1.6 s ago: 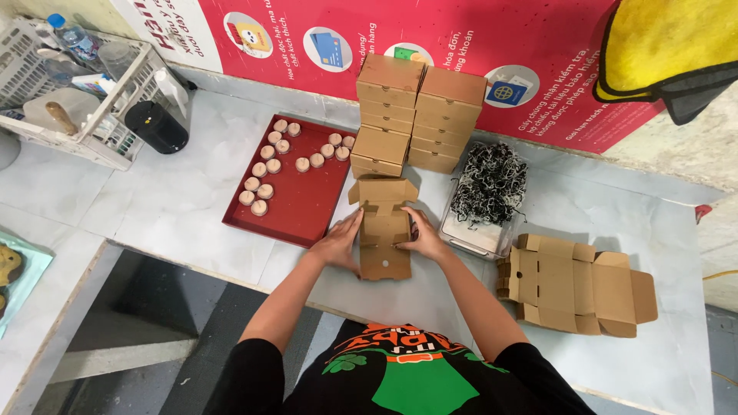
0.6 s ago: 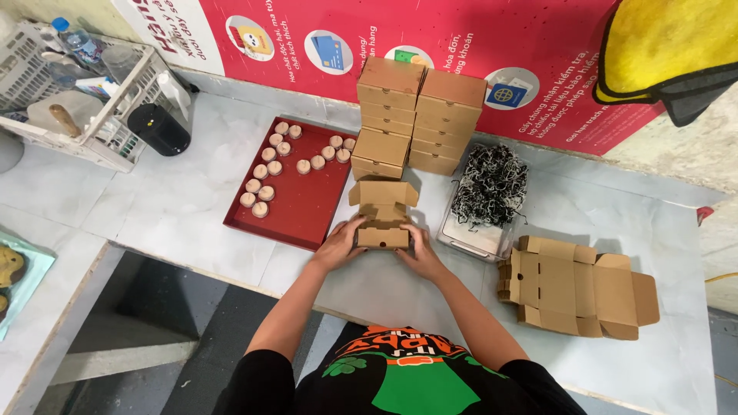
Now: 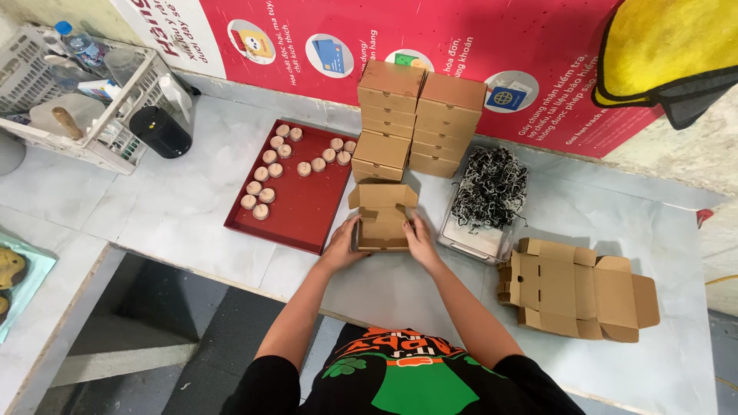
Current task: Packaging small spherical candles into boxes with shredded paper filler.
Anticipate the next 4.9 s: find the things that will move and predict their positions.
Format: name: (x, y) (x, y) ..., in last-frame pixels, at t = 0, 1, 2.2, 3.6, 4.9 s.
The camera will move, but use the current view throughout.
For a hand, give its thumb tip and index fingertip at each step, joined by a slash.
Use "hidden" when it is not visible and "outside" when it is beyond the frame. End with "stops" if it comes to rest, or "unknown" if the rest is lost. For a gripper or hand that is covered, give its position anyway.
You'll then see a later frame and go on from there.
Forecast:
left hand: (369, 256)/(361, 215) (369, 250)/(353, 208) (451, 229)/(457, 208) (472, 233)/(477, 220) (472, 236)/(479, 218)
right hand: (403, 223)/(412, 208) (404, 210)/(403, 205) (479, 208)/(485, 197) (479, 210)/(490, 185) (496, 203)/(503, 189)

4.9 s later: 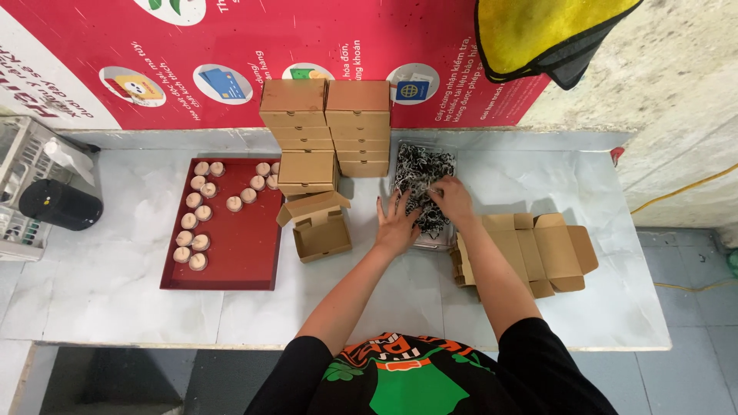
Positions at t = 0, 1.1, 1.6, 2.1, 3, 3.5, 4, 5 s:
tuft of pale paper shreds: hidden (434, 180) (442, 183) (450, 182) (444, 172) (459, 170) (435, 175) (309, 232)
black paper strand: hidden hidden hidden hidden hidden (377, 205) (284, 257) (280, 279)
left hand: (416, 229)/(419, 211) (434, 198)/(420, 173) (418, 199)/(418, 196) (429, 202)/(436, 193) (445, 191)/(447, 184) (371, 191)/(378, 200) (268, 226)/(275, 242) (265, 255)/(270, 267)
right hand: (429, 193)/(432, 178) (444, 184)/(442, 181) (453, 177)/(450, 175) (454, 172)/(451, 171) (447, 167)/(440, 166) (458, 164)/(449, 165) (434, 159)/(434, 171) (317, 235)/(308, 225)

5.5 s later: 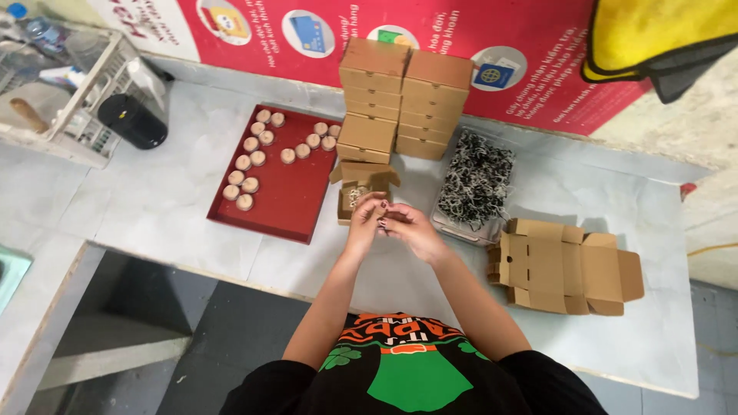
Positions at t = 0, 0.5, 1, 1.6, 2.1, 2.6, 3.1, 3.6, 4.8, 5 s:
left hand: (383, 204)/(388, 204) (388, 201)/(391, 198) (360, 219)/(363, 212) (385, 234)/(365, 203) (395, 216)/(365, 194) (444, 209)/(446, 191) (478, 227)/(471, 213) (479, 223)/(473, 198) (469, 210)/(467, 182) (467, 199)/(463, 184)
right hand: (386, 222)/(380, 206) (465, 213)/(463, 206) (464, 193)/(473, 169) (447, 203)/(477, 182) (460, 202)/(451, 176) (465, 197)/(478, 180) (501, 187)/(493, 171) (487, 178)/(483, 171) (470, 212)/(468, 196) (472, 223)/(472, 218)

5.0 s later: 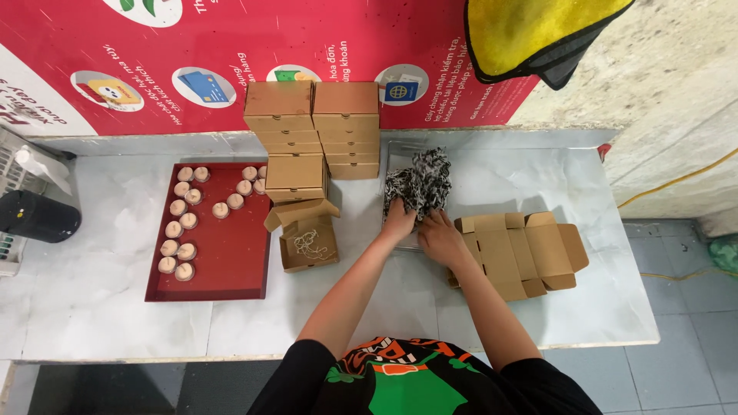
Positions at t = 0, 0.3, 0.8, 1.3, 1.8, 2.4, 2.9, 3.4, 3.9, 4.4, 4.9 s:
black and white shredded paper pile: (419, 182) (424, 183) (419, 181) (419, 184) (418, 187) (415, 201) (412, 179) (422, 187) stops
left hand: (413, 208)/(407, 194) (413, 209)/(411, 190) (415, 225)/(415, 211) (417, 223)/(413, 206) (414, 224)/(409, 215) (410, 230)/(421, 224) (419, 215)/(413, 199) (412, 216)/(413, 197) (414, 224)/(413, 206) (417, 203)/(418, 189) (428, 200)/(429, 188)
right hand: (421, 234)/(420, 228) (418, 251)/(418, 248) (420, 204)/(421, 183) (421, 198)/(421, 193) (430, 205)/(417, 198) (431, 184)/(435, 157) (418, 204)/(416, 187) (432, 227)/(430, 226) (429, 201)/(430, 197) (442, 191)/(441, 185) (449, 184)/(448, 182)

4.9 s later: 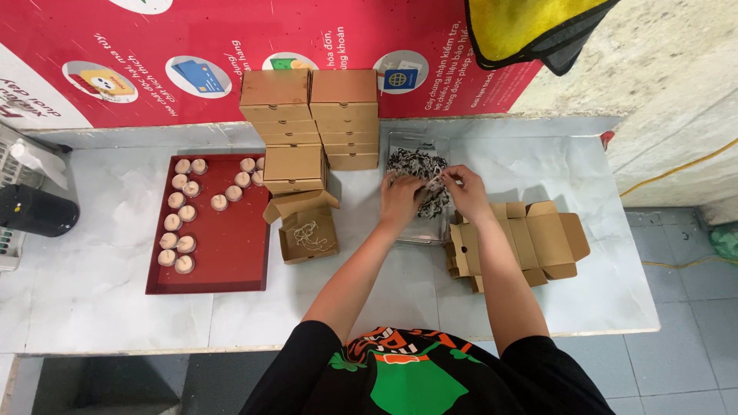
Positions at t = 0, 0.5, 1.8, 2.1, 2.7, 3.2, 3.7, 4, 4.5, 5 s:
tuft of pale paper shreds: (435, 182) (442, 174) (302, 235) (309, 238) hidden hidden hidden hidden hidden hidden
tuft of pale paper shreds: hidden hidden hidden hidden hidden (427, 167) (423, 169) (424, 168) (419, 164) (414, 148)
left hand: (424, 193)/(424, 180) (428, 194)/(412, 162) (300, 236)/(301, 229) (306, 250)/(313, 230) (415, 205)/(419, 182) (420, 203)/(421, 189) (413, 176)/(412, 170) (411, 172)/(409, 163) (414, 167)/(415, 158) (409, 149)/(411, 145)
right hand: (444, 176)/(444, 174) (453, 164)/(451, 161) (408, 203)/(410, 188) (421, 183)/(419, 173) (416, 174)/(418, 169) (439, 160)/(437, 156) (438, 166)/(433, 160) (448, 163)/(443, 159) (437, 178)/(441, 166) (412, 194)/(419, 181)

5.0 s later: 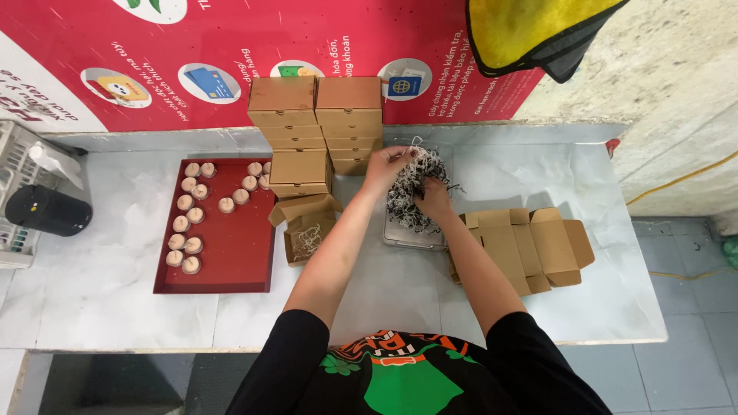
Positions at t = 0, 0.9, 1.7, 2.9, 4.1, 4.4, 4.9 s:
tuft of pale paper shreds: (417, 152) (302, 203) (313, 238) hidden hidden hidden hidden
tuft of pale paper shreds: hidden hidden hidden (395, 193) (419, 188) (432, 180) (438, 170)
left hand: (413, 154)/(415, 150) (291, 206)/(296, 198) (314, 236)/(317, 224) (387, 193)/(386, 187) (410, 200)/(412, 193) (406, 205)/(406, 200) (424, 198)/(427, 190)
right hand: (415, 198)/(422, 185) (409, 200)/(409, 186) (411, 200)/(410, 185) (408, 211)/(410, 189) (428, 186)/(425, 183) (440, 179)/(438, 175) (444, 173)/(443, 169)

